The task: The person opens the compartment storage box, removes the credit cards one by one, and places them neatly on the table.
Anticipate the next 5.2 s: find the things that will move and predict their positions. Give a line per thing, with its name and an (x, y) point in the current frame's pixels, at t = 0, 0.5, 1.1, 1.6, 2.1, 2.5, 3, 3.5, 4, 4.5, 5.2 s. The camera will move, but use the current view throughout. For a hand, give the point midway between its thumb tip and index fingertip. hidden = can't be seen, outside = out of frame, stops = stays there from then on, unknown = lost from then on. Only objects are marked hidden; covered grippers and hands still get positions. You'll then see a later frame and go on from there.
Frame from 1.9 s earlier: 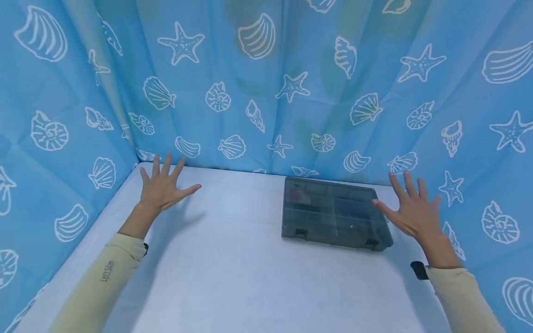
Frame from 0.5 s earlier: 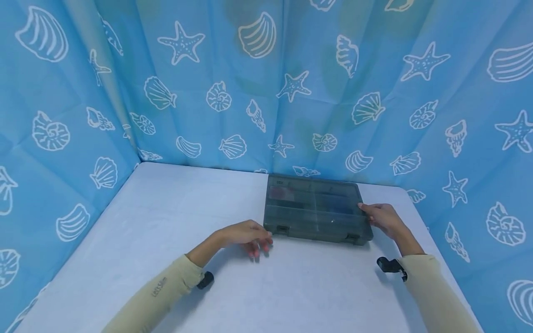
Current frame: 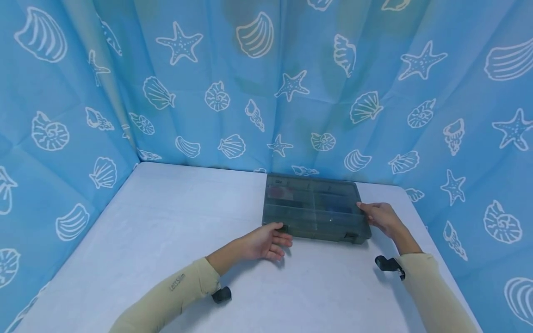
left hand: (291, 230) (291, 228) (292, 231) (341, 242) (358, 235) (358, 243) (334, 215) (270, 195) (269, 192) (272, 177) (274, 139)
right hand: (363, 204) (362, 204) (361, 204) (361, 203) (360, 203) (361, 203) (366, 204) (365, 210) (364, 212) (370, 193) (377, 150)

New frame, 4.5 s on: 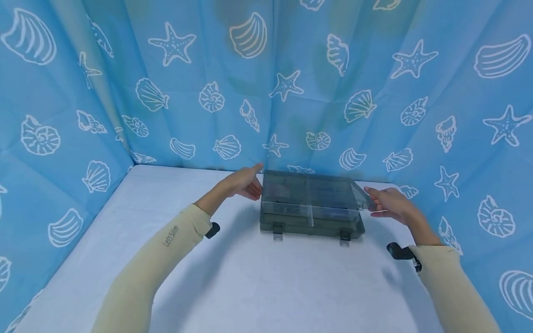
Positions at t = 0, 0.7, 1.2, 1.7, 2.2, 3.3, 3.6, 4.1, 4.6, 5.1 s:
black card: hidden (288, 208) (288, 208) (288, 208) (288, 208) (296, 211) (296, 211) (298, 207) (297, 205) (274, 195)
left hand: (268, 177) (270, 139) (270, 163) (266, 174) (289, 187) (288, 187) (286, 191) (293, 195) (293, 196) (266, 185)
right hand: (365, 191) (372, 148) (361, 175) (359, 199) (361, 200) (361, 204) stops

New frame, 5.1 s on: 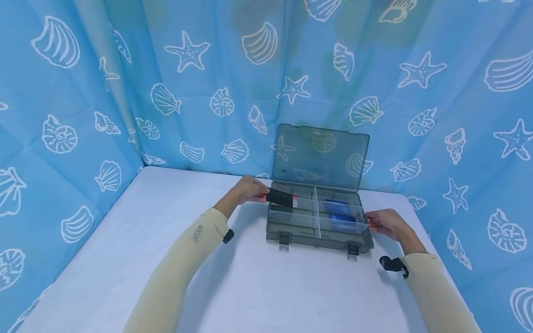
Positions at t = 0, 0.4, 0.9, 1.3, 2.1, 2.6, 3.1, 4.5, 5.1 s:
black card: (280, 198) (261, 193) (257, 196) (254, 199) stops
red and white card: (294, 202) (294, 202) (294, 202) (294, 202) (294, 202) (294, 202) (292, 203) (307, 200) (304, 196)
left hand: (272, 189) (255, 187) (252, 189) (248, 192) (247, 184) (291, 176) (303, 177) (300, 186) (299, 189)

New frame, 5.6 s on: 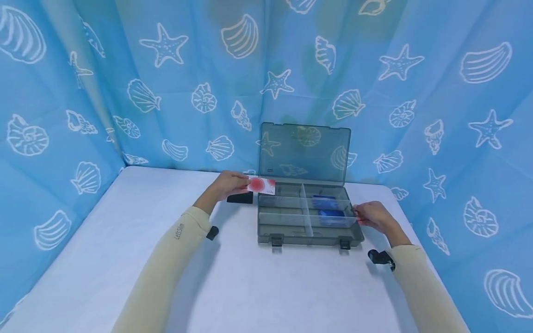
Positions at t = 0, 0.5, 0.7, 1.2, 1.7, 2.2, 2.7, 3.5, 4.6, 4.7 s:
red and white card: (261, 186) (237, 204) (237, 207) (237, 211) stops
left hand: (255, 180) (231, 197) (231, 199) (231, 203) (231, 205) (231, 199) (277, 182) (332, 194) (327, 194) (327, 194)

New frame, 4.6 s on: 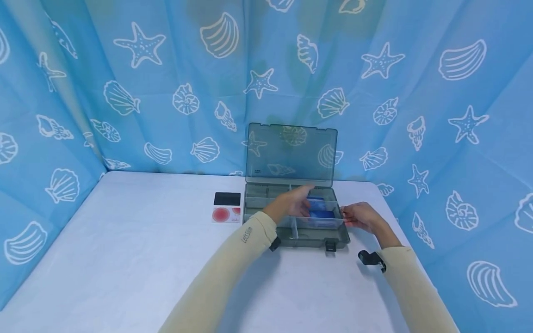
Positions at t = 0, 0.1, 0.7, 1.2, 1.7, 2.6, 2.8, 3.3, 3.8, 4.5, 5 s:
blue card: (322, 217) (322, 218) (324, 215) (325, 213) (325, 212) (321, 209) (315, 207) (286, 193) (237, 190) (203, 195) (200, 196)
left hand: (314, 193) (315, 193) (318, 196) (322, 206) (323, 206) (316, 205) (309, 202) (277, 188) (229, 185) (195, 191) (191, 192)

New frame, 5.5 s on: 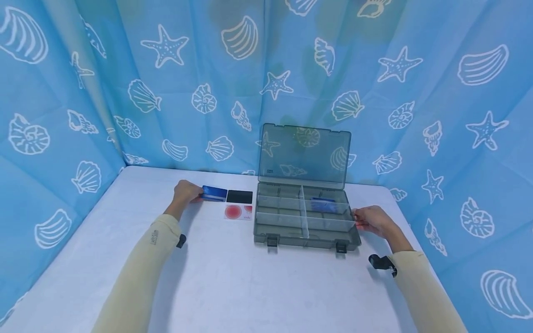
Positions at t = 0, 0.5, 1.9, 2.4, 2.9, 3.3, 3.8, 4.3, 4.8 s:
left hand: (205, 190) (202, 187) (251, 176) (303, 173) (319, 176) (321, 173) (323, 175) (319, 177) (321, 185)

